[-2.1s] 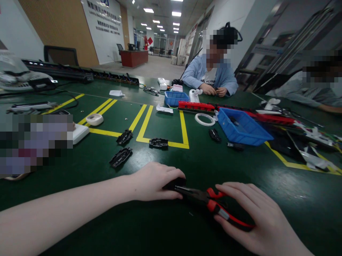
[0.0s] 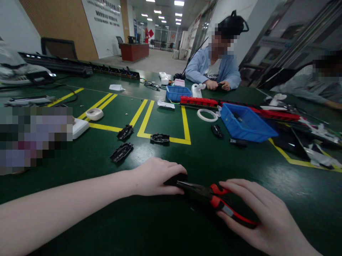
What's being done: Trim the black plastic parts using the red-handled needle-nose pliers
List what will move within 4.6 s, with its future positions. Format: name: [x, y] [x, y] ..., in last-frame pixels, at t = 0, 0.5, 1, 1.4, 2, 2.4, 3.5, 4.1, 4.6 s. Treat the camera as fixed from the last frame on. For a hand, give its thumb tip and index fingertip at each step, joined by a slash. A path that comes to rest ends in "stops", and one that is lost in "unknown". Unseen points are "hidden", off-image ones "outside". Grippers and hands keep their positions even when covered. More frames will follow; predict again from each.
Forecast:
right hand: [224, 207]/[220, 183] [223, 208]/[214, 182] [228, 205]/[216, 184] [229, 202]/[217, 184] [227, 204]/[215, 185] [229, 204]/[217, 185] [226, 202]/[214, 181] stops

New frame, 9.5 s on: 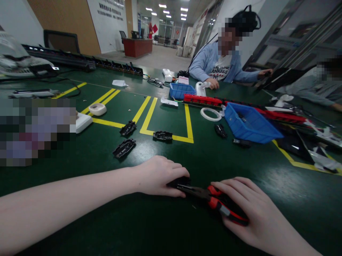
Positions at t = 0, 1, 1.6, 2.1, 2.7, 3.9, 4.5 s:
red-handled needle-nose pliers: [213, 198] [213, 200] [213, 203] [220, 198] [217, 198] [223, 194] [215, 194]
left hand: [183, 196]/[187, 179] [183, 195]/[187, 180] [182, 194]/[187, 180] [183, 195]/[187, 179] [182, 196]/[183, 178] [186, 193]/[187, 186] [184, 193]/[184, 189]
right hand: [226, 207]/[212, 183] [228, 214]/[210, 188] [225, 218]/[214, 200] [228, 207]/[217, 188] [220, 197]/[217, 177] [215, 203]/[222, 181] [210, 202]/[216, 179]

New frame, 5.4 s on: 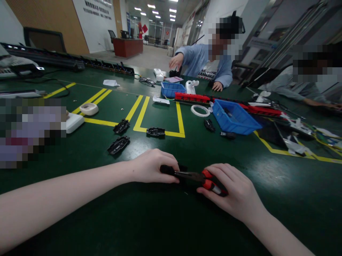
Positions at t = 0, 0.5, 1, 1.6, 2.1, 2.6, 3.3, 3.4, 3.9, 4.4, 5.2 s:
left hand: [178, 181]/[178, 176] [177, 183]/[183, 169] [177, 189]/[180, 171] stops

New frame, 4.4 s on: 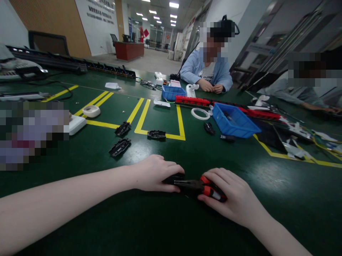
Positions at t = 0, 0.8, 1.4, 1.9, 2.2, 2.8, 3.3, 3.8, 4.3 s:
right hand: [201, 194]/[202, 179] [201, 194]/[201, 179] [203, 192]/[204, 178] [205, 190]/[206, 174] [202, 192]/[204, 174] [199, 193]/[202, 176] stops

